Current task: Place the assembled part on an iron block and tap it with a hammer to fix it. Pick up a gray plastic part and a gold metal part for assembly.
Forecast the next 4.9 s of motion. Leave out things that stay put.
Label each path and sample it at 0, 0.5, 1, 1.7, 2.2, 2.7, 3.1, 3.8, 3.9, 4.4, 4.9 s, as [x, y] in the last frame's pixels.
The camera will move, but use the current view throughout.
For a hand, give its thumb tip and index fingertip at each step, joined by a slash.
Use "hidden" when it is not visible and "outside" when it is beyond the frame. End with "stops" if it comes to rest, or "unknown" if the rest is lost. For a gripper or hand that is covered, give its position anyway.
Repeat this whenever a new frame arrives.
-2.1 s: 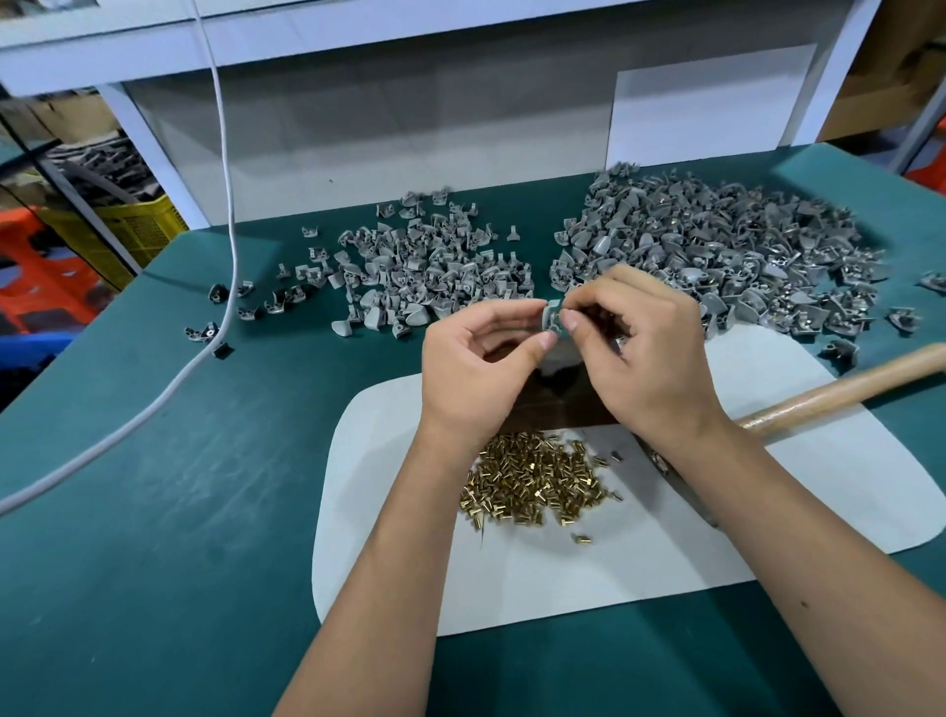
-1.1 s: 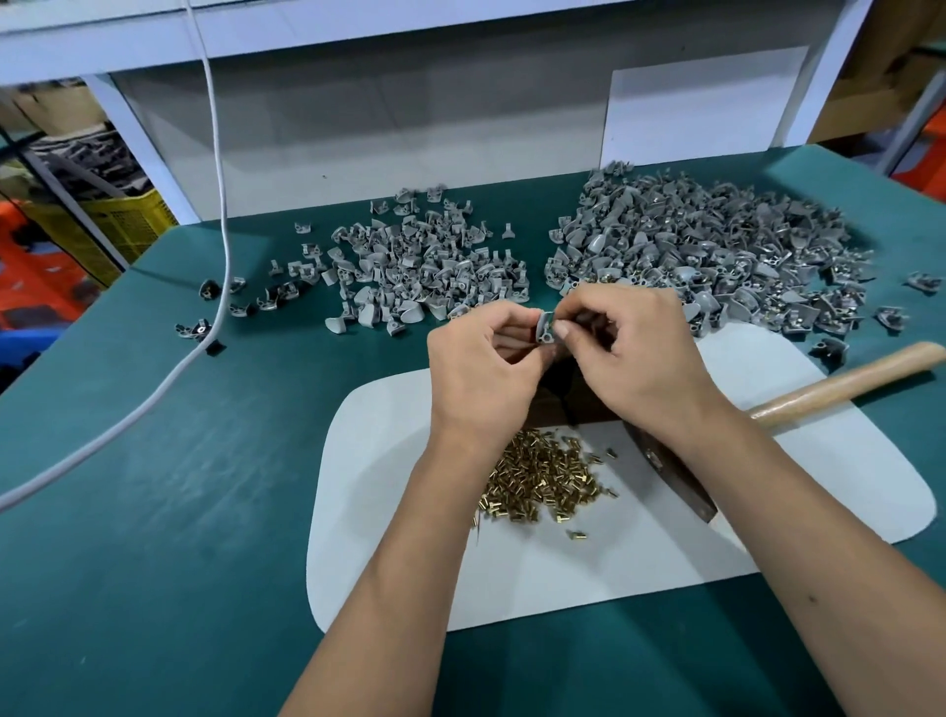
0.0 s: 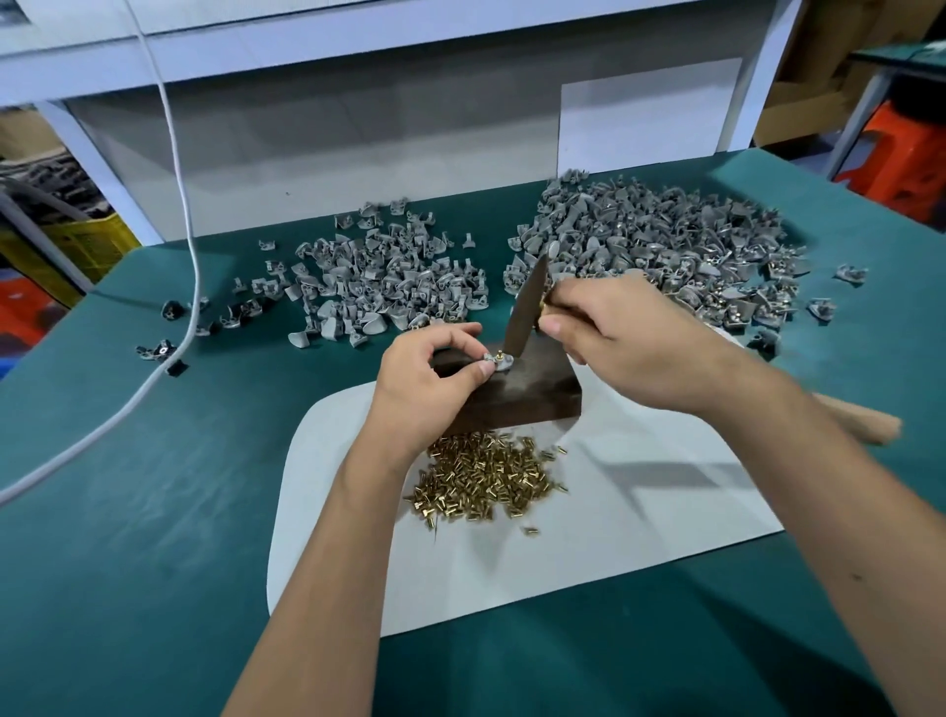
wooden-handled hammer: [532, 306] [536, 275] [506, 311] [513, 305] [499, 300] [577, 310] [600, 401] [664, 392] stops
left hand: [487, 368]/[487, 365] [486, 365]/[488, 361] [485, 367]/[485, 364] [485, 368]/[488, 365] [484, 370]/[486, 362] [486, 364]/[492, 365] [484, 357]/[490, 364] [411, 358]/[434, 315] [414, 358]/[438, 325] [410, 363]/[436, 318] [415, 335]/[396, 309]
right hand: [542, 316]/[564, 346] [552, 277]/[564, 297] [515, 320]/[532, 334] [528, 301]/[545, 314] [518, 297]/[533, 311] [591, 326]/[610, 334] [600, 383]/[607, 373] [483, 362]/[483, 347] [424, 442]/[428, 426] [412, 488]/[415, 491] [429, 407]/[444, 395]

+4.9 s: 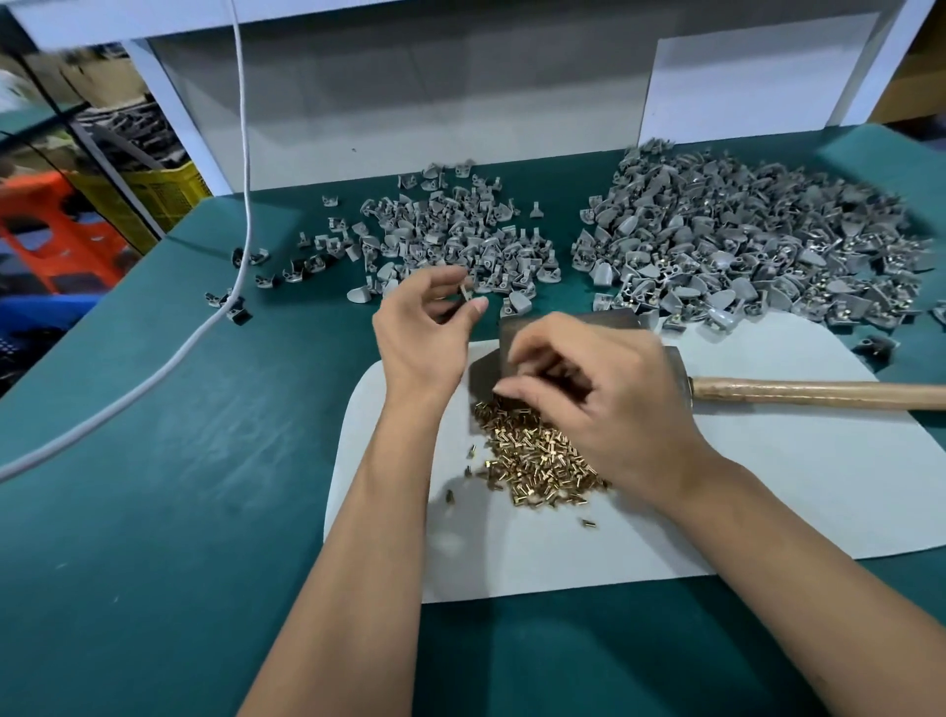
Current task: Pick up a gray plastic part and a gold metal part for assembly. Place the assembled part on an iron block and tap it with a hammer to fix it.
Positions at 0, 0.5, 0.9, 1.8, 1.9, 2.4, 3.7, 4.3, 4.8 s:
wooden-handled hammer: [786, 392] [786, 392] [786, 392] [786, 392] [786, 392] [786, 392] [710, 386] [648, 238] [604, 275]
gray plastic part: [467, 290] [568, 313] [583, 316] [589, 325] [589, 315] [587, 300] [581, 338] stops
gold metal rivet: hidden hidden [593, 318] [595, 320] [596, 320] hidden [576, 333] [577, 334] hidden
left hand: [482, 302]/[466, 274] [574, 339]/[568, 294] [591, 345]/[579, 303] [594, 349]/[590, 308] [597, 340]/[588, 299] [582, 313]/[584, 286] [564, 339]/[567, 327] [565, 346]/[563, 339] [564, 347]/[565, 340]
right hand: [503, 378]/[518, 367] [613, 304]/[604, 282] [601, 312]/[608, 277] [606, 320]/[613, 307] [605, 309]/[618, 293] [611, 304]/[605, 301] [706, 413]/[712, 392] [641, 251]/[654, 286] [596, 290]/[613, 309]

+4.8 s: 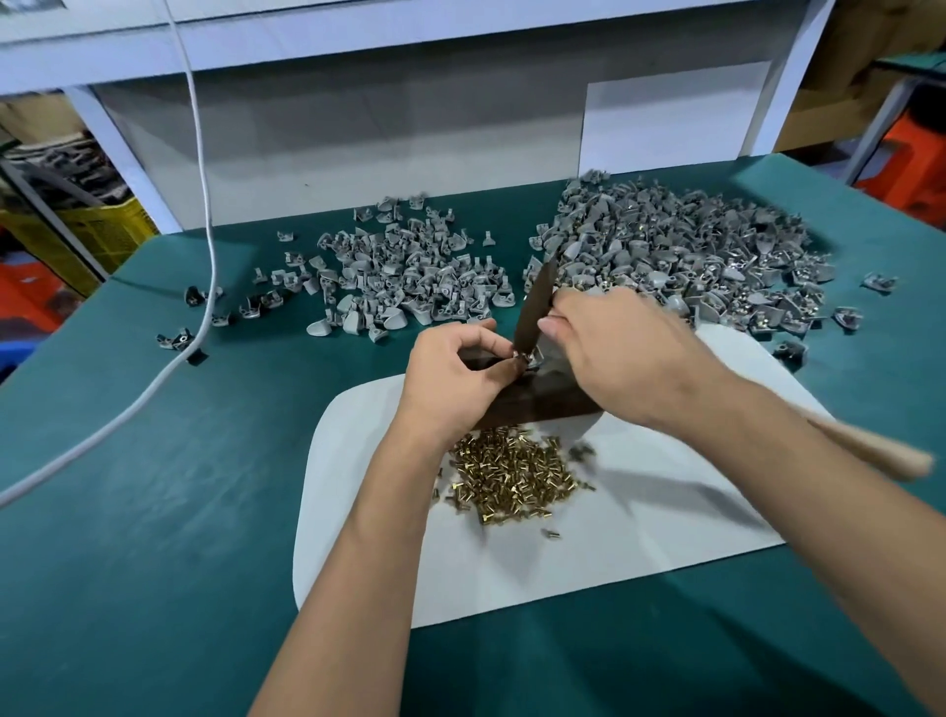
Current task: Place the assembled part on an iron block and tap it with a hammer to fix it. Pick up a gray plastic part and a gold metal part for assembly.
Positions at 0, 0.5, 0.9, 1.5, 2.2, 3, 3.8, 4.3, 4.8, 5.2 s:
wooden-handled hammer: [538, 308] [574, 243] [555, 305] [553, 306] [628, 366] [731, 392] stops
gray plastic part: [531, 359] [531, 356] [528, 359] [528, 360] [532, 355] [587, 316] hidden hidden hidden hidden
gray plastic part: hidden hidden hidden hidden hidden hidden hidden [397, 356] [395, 354] [468, 318]
gold metal rivet: hidden hidden hidden hidden hidden hidden hidden hidden [461, 417] [507, 348]
left hand: [520, 367]/[519, 362] [517, 364]/[517, 358] [515, 364]/[515, 359] [515, 365]/[517, 360] [520, 357]/[526, 356] [412, 327]/[417, 318] [403, 352]/[404, 327] [402, 367]/[417, 354] [402, 357]/[406, 345] [479, 321]/[469, 304]
right hand: [543, 314]/[559, 331] [569, 267]/[580, 282] [555, 312]/[574, 327] [552, 297]/[571, 313] [639, 374]/[653, 372] [579, 324]/[586, 293] [408, 505]/[417, 496] [428, 451]/[434, 462] [470, 400]/[469, 400] [523, 347]/[516, 339]

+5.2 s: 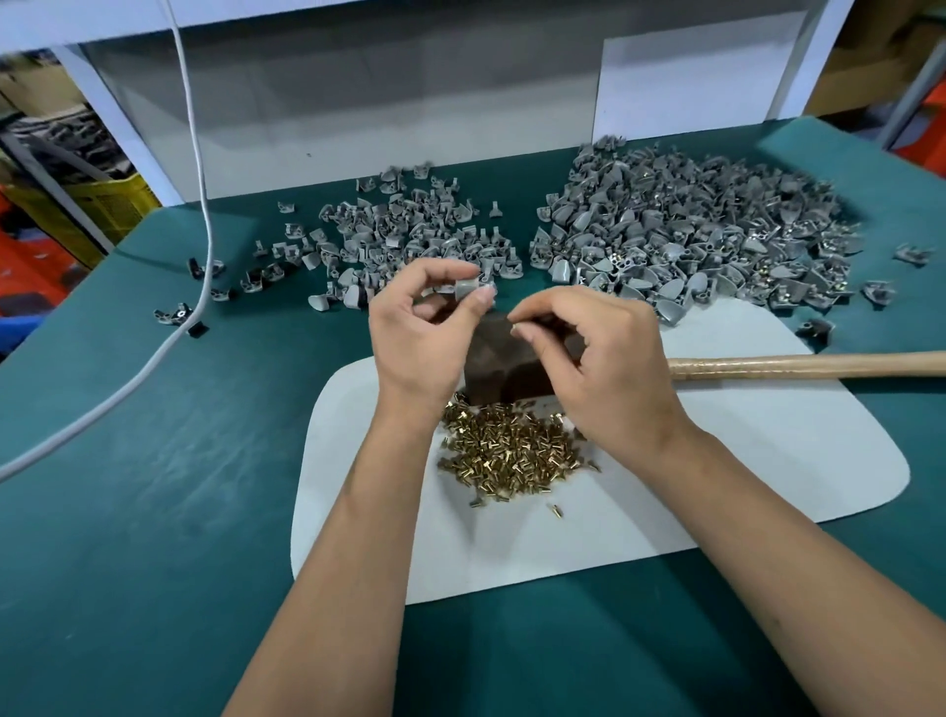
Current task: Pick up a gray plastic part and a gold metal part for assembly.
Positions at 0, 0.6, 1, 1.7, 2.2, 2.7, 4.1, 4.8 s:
gray plastic part: [471, 290] [526, 299] [537, 307] [546, 307] [552, 309] [538, 310] [544, 311] [535, 305]
gold metal rivet: [511, 321] [545, 301] [546, 310] hidden hidden hidden hidden [545, 311]
left hand: [483, 293]/[473, 275] [526, 317]/[528, 276] [539, 325]/[537, 292] [537, 327]/[549, 299] [538, 325]/[547, 299] [547, 330]/[546, 293] [531, 303]/[538, 312] [536, 326]/[532, 295]
right hand: [528, 320]/[521, 312] [562, 302]/[548, 286] [556, 303]/[551, 273] [558, 310]/[572, 283] [570, 314]/[577, 304] [556, 303]/[555, 288] [567, 289]/[556, 290] [563, 303]/[560, 305]

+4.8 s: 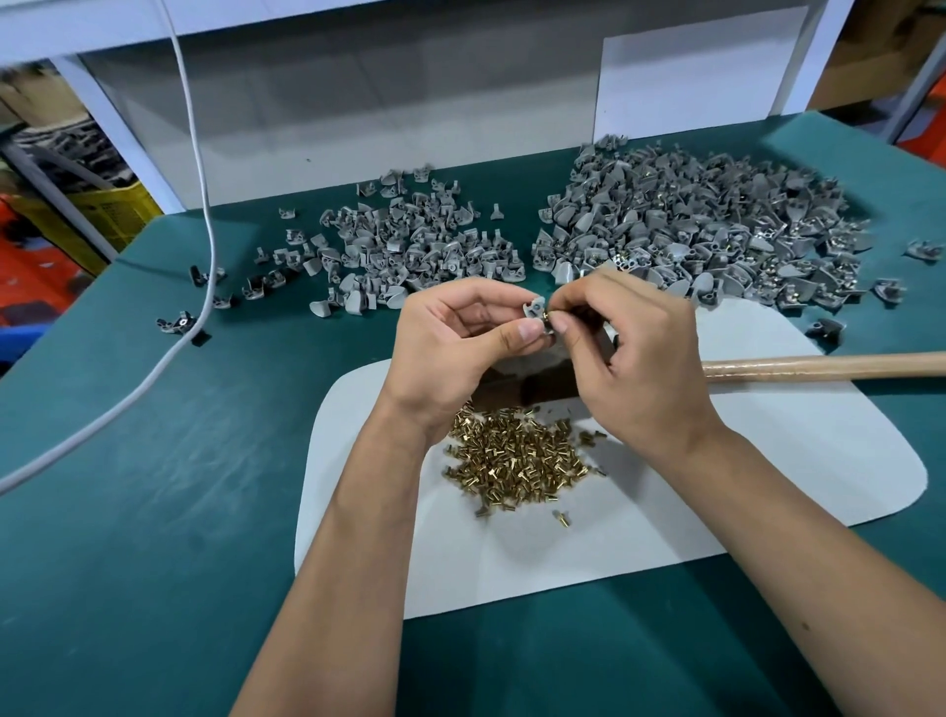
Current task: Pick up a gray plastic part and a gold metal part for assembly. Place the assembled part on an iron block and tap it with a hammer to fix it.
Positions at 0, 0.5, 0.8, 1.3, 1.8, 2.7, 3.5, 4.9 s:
wooden-handled hammer: [772, 370] [772, 370] [772, 370] [650, 350] [566, 242] [552, 280] [540, 296] [644, 375]
gray plastic part: [537, 310] [535, 311] [545, 331] [536, 340] stops
gold metal rivet: [547, 316] [546, 320] [541, 326] [533, 336] [533, 337] hidden hidden hidden
left hand: [538, 332]/[534, 301] [541, 333]/[535, 303] [546, 345]/[540, 327] [526, 346]/[523, 338] [526, 351]/[522, 344] [525, 351]/[522, 345] [528, 351]/[522, 343] [522, 335]/[525, 337]
right hand: [565, 308]/[562, 310] [558, 315]/[550, 310] [586, 309]/[583, 309] [667, 359]/[668, 356] [575, 252]/[593, 290] [567, 275]/[585, 290] [547, 299]/[565, 306] [641, 353]/[628, 346]

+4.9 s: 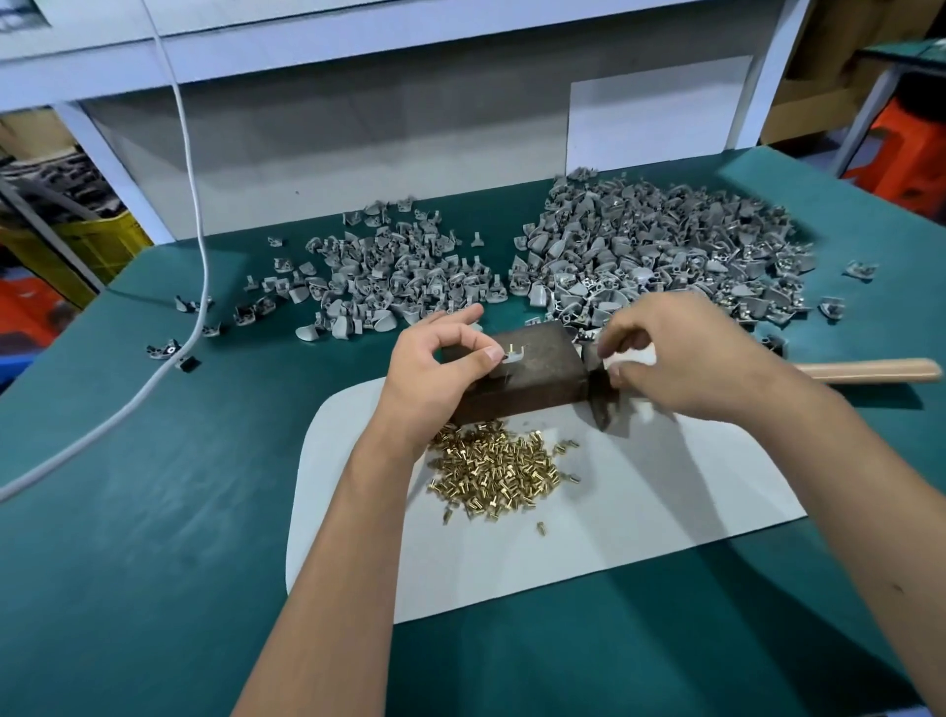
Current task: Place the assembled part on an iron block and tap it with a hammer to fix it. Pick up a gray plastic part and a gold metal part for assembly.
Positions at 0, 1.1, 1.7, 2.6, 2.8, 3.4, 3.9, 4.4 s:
gray plastic part: hidden [468, 326] [413, 321] [374, 320] [384, 310] [492, 321] [500, 329] [502, 332]
left hand: [500, 353]/[503, 355] [385, 341]/[389, 321] [431, 329]/[417, 299] [375, 321]/[367, 315] [393, 319]/[381, 306] [499, 338]/[487, 306] [512, 351]/[494, 316] [514, 353]/[495, 324]
right hand: [610, 368]/[598, 361] [455, 319]/[464, 314] [408, 311]/[409, 305] [446, 501]/[432, 512] [424, 456]/[418, 470] [534, 323]/[524, 309] [523, 324]/[514, 316] [521, 332]/[515, 325]

